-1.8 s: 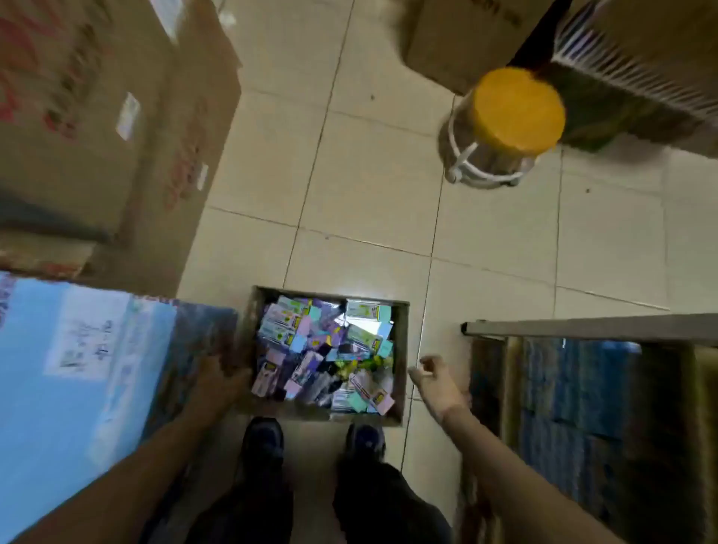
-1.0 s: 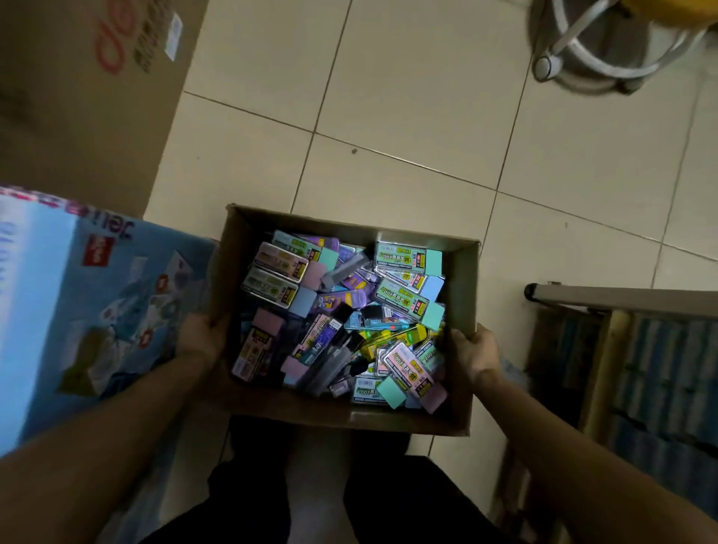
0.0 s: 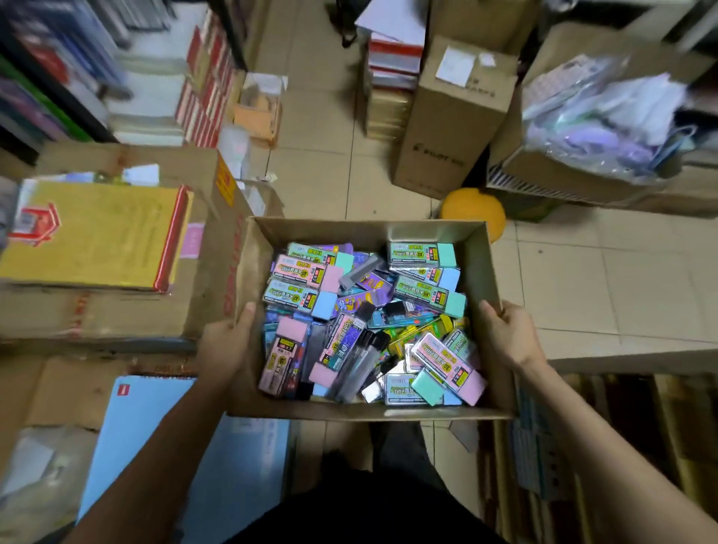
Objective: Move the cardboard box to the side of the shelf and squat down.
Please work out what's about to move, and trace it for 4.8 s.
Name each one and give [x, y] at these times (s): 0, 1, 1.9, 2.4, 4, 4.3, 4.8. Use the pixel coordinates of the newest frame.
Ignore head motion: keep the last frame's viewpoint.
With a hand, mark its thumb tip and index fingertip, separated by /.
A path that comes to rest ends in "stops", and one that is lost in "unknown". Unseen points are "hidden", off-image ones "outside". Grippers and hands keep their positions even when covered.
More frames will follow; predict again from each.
open cardboard box of pencil lead cases: [370, 321] outside outside outside outside outside outside
left hand: [250, 303]/[248, 342] outside outside outside outside outside outside
right hand: [482, 301]/[484, 323] outside outside outside outside outside outside

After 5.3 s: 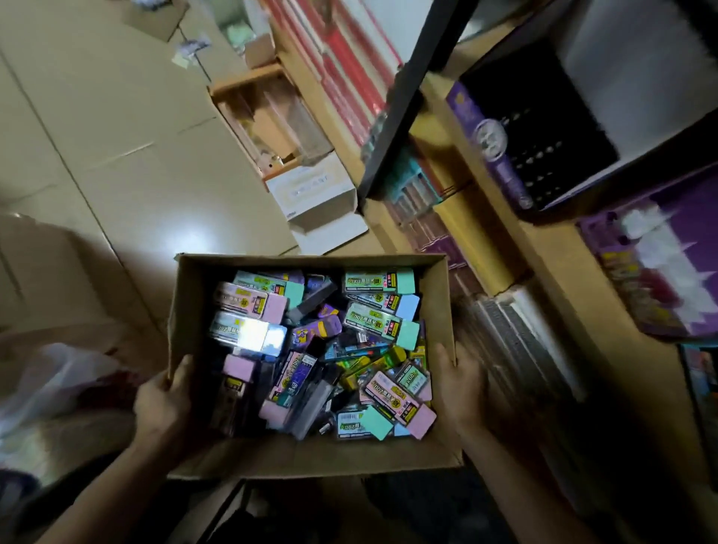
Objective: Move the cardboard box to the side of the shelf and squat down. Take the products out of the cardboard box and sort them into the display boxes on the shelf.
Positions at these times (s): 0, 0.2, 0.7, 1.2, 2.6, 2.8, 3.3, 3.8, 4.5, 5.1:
open cardboard box of pencil lead cases: [314, 366] [306, 369] [310, 379] [324, 388] [414, 372] stops
pink pencil lead case: [398, 403] [398, 403] [398, 403] [398, 403] [398, 403] [366, 371] [380, 379] [369, 395] [435, 431] outside
green pencil lead case: hidden hidden hidden [366, 389] [366, 389] [360, 382] [363, 372] [352, 375] [400, 412] [550, 457]
pink pencil lead case: hidden hidden hidden hidden hidden hidden [382, 336] [380, 316] [442, 336] [593, 362]
pink pencil lead case: [232, 394] [232, 394] [232, 394] [232, 394] [289, 354] [289, 354] [292, 355] [335, 384] [383, 448] [559, 501]
left hand: [188, 358]/[195, 380] [205, 371]/[212, 385] [231, 348]/[233, 360] [250, 337]/[253, 351] [289, 362]/[274, 352] [290, 361]/[277, 351] [296, 346]/[289, 337] [348, 339]/[356, 331] [415, 377]/[415, 342] [533, 397]/[543, 346]
right hand: [441, 347]/[433, 359] [411, 344]/[408, 350] [398, 333]/[395, 336] [415, 351]/[408, 356] [354, 376]/[376, 346] [355, 376]/[371, 349] [371, 347]/[382, 339] [365, 329]/[371, 319] [453, 358]/[447, 341] outside

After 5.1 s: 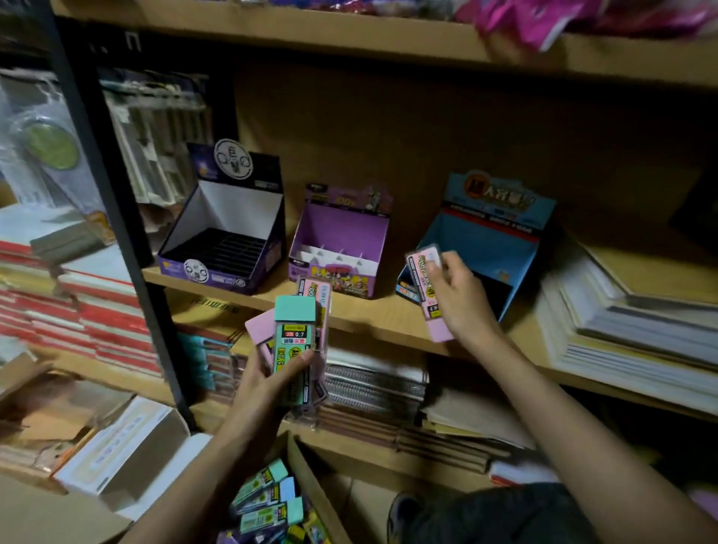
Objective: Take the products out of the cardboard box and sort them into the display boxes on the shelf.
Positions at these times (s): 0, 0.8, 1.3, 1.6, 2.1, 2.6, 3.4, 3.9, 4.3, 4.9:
pink pencil lead case: [431, 292] [461, 265] [442, 248] [438, 250] [428, 246] stops
green pencil lead case: [294, 350] [314, 334] [302, 331] [291, 333] [288, 338] [288, 340] [297, 345] [321, 358] [386, 274] [451, 254]
pink pencil lead case: [317, 308] [335, 298] [324, 292] [314, 291] [311, 296] [313, 298] [321, 307] [303, 326] [300, 336] [295, 337]
pink pencil lead case: [264, 337] [288, 318] [277, 313] [264, 315] [258, 319] [259, 321] [267, 327] [279, 337] [309, 381] [307, 384]
left hand: [308, 357]/[300, 331] [327, 348]/[320, 321] [314, 343]/[307, 319] [303, 345]/[295, 317] [300, 350]/[292, 326] [303, 351]/[295, 325] [313, 356]/[306, 332] [309, 338]/[321, 334] [300, 325]/[313, 318] [296, 327]/[308, 316]
right hand: [428, 261]/[427, 275] [462, 232]/[458, 235] [446, 257]/[451, 241] [446, 245]/[440, 230] [431, 239]/[434, 219] [426, 232]/[437, 216] [331, 302]/[337, 308] [325, 334]/[326, 328] [396, 256]/[404, 247] [452, 246]/[459, 234]

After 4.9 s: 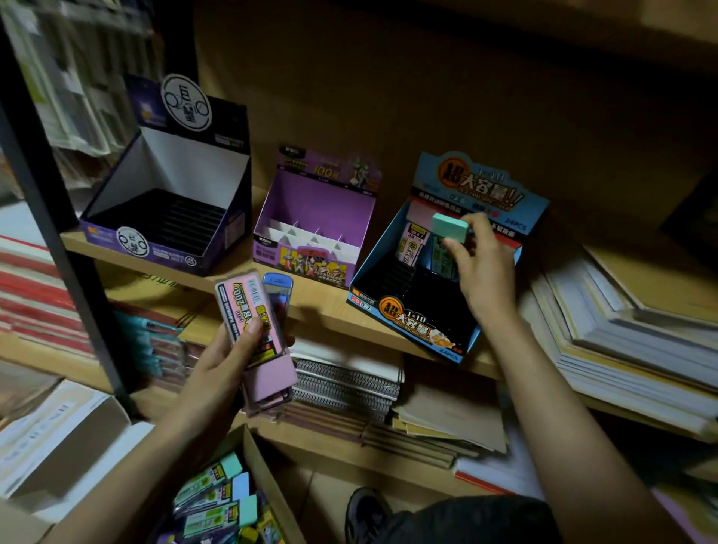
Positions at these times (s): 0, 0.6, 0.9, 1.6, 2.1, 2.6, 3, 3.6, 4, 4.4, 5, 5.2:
pink pencil lead case: [256, 337] [263, 343] [262, 344] [267, 347] [294, 350] [359, 363] [335, 311] [434, 237] [428, 243] [421, 242] [416, 241] [416, 241]
pink pencil lead case: [267, 404] [270, 411] [270, 413] [275, 416] [294, 422] [295, 325] [278, 346] [274, 316] [282, 324] [282, 324] [284, 314] [293, 323]
pair of dark blue lead cases: [277, 294] [284, 300] [285, 302] [291, 302] [313, 302] [360, 290] [332, 277] [297, 259] [306, 269] [307, 266] [299, 245] [307, 251]
blue display box: [438, 269] [438, 269] [438, 269] [447, 259] [457, 266] stops
left hand: [257, 325]/[274, 309] [266, 329]/[276, 320] [266, 333]/[275, 322] [269, 340]/[285, 322] [295, 334]/[299, 311] [337, 334]/[344, 313] [285, 305]/[312, 308] [276, 291]/[294, 274] [284, 299]/[302, 286] [284, 301]/[302, 287] [291, 296]/[302, 270] [300, 304]/[308, 271]
right hand: [446, 237]/[455, 224] [447, 236]/[458, 224] [452, 234]/[464, 218] [362, 314]/[383, 277] [411, 336]/[396, 296] [325, 340]/[346, 332] [345, 322]/[344, 307] [440, 224]/[441, 209] [433, 230]/[428, 218] [420, 227]/[428, 209] [316, 277]/[313, 295] [304, 294]/[307, 303]

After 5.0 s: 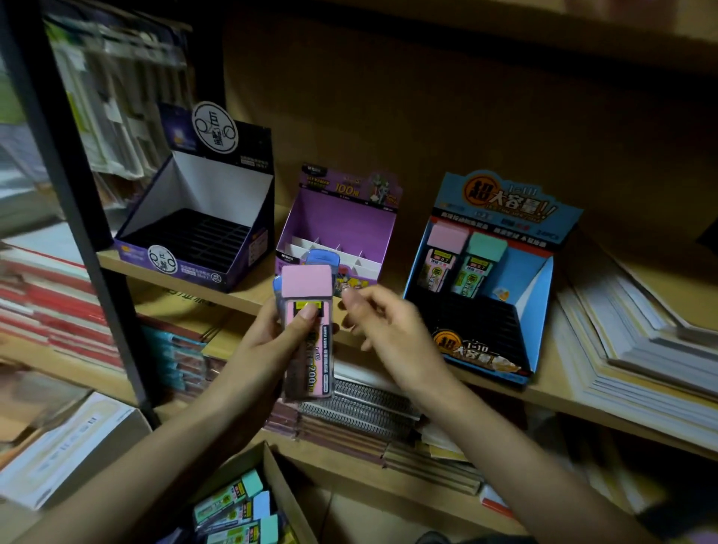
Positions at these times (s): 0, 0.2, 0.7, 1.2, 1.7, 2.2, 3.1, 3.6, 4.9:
pink pencil lead case: [306, 331] [315, 340] [414, 269] [442, 258] stops
pair of dark blue lead cases: [322, 262] [331, 268] [320, 316] [334, 317] [339, 324] [336, 321] [295, 284] [391, 246] [295, 232]
purple display box: [339, 230] [339, 230] [339, 230] [339, 230] [339, 230] [339, 230] [339, 230] [338, 238] [344, 255]
left hand: [314, 313]/[325, 287] [323, 322]/[331, 288] [315, 293]/[331, 284] [332, 297]/[349, 283] [339, 306]/[355, 289] [341, 309]/[360, 295] [287, 288]/[292, 291] [319, 282]/[322, 254] [239, 313]/[251, 299]
right hand: [339, 294]/[335, 312] [327, 311]/[329, 320] [436, 252]/[439, 247] [453, 246]/[457, 233] [448, 256]/[461, 271] [348, 284]/[345, 298] [296, 256]/[285, 235] [406, 216]/[406, 202] [274, 238]/[284, 209]

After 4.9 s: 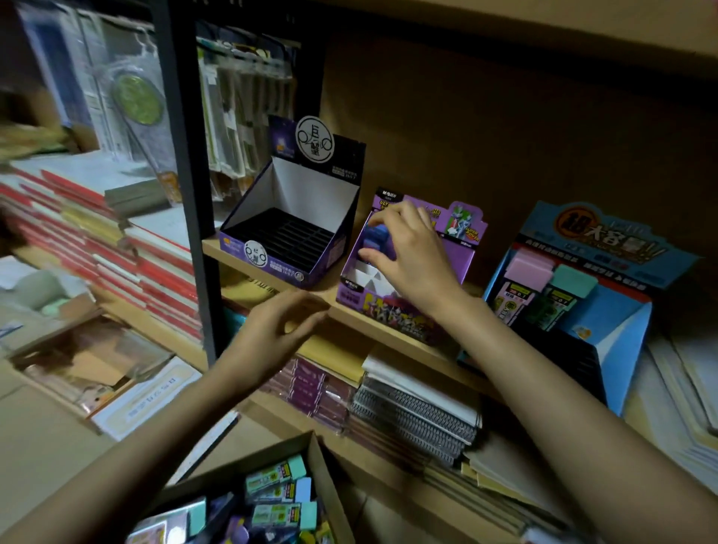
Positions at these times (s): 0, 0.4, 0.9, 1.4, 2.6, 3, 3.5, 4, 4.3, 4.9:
light blue pencil lead case: hidden outside outside outside [276, 516] [307, 464] [408, 335] [634, 289] [615, 302] [608, 315]
light blue pencil lead case: hidden outside outside hidden outside [264, 510] [352, 416] [435, 348] [445, 344] [451, 347]
slim purple lead tubes with black caps: hidden outside outside outside [247, 483] [260, 431] [334, 361] [420, 295] [434, 289] [444, 289]
left hand: [323, 315]/[333, 303] [225, 530]/[223, 520] outside outside [233, 519]/[261, 512] [255, 456]/[286, 460] [341, 405]/[355, 388] [434, 332]/[444, 319] [447, 327]/[457, 317] [458, 330]/[466, 322]
right hand: [360, 249]/[371, 222] [283, 477]/[285, 462] outside outside [283, 521]/[273, 499] [312, 467]/[313, 449] [411, 341]/[415, 329] [625, 278]/[659, 268] [622, 287]/[616, 269] [612, 302]/[606, 277]

